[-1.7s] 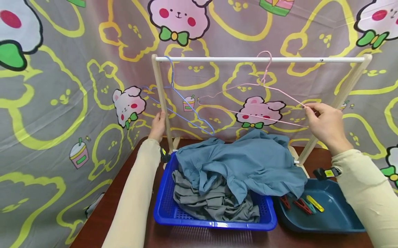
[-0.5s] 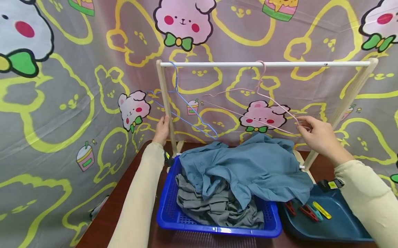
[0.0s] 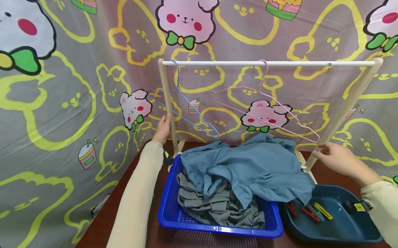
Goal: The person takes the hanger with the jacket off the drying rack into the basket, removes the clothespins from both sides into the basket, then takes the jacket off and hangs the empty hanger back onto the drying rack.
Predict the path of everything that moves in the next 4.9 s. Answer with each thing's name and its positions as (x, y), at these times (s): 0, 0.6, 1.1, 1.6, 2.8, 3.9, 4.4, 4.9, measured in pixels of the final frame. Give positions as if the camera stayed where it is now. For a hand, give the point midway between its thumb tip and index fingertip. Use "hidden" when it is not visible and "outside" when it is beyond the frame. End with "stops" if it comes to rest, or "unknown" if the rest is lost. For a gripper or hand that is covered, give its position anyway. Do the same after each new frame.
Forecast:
blue-gray jacket: (248, 168) (248, 168) (248, 168) (246, 168) (240, 170) (240, 171) (240, 173) (239, 178)
left hand: (171, 115) (173, 138) (176, 164) (178, 164) (176, 161) (206, 176) (215, 194) (214, 181)
right hand: (314, 150) (305, 167) (293, 161) (283, 169) (236, 196) (240, 203) (241, 199) unknown

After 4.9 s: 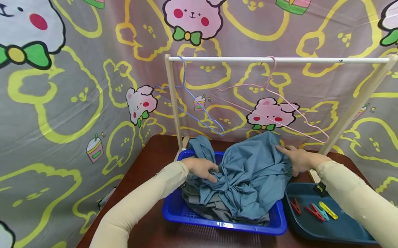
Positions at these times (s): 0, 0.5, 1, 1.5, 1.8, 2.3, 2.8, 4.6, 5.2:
blue-gray jacket: (244, 176) (242, 176) (242, 176) (243, 176) (243, 175) (243, 171) (242, 172) (234, 181) (231, 183)
left hand: (218, 178) (206, 143) (207, 149) (211, 184) (214, 184) (209, 176) (237, 154) (209, 184) (209, 189)

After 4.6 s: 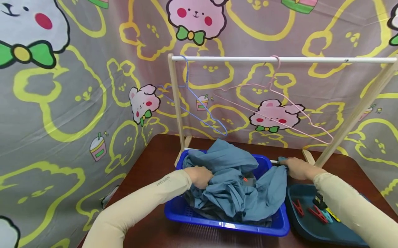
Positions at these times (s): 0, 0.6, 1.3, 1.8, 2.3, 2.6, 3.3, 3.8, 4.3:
blue-gray jacket: (236, 182) (233, 184) (231, 185) (231, 188) (230, 189) (231, 187) (225, 188) (227, 190) (229, 190)
left hand: (211, 185) (211, 189) (226, 169) (220, 192) (219, 191) (219, 184) (211, 173) (222, 188) (220, 191)

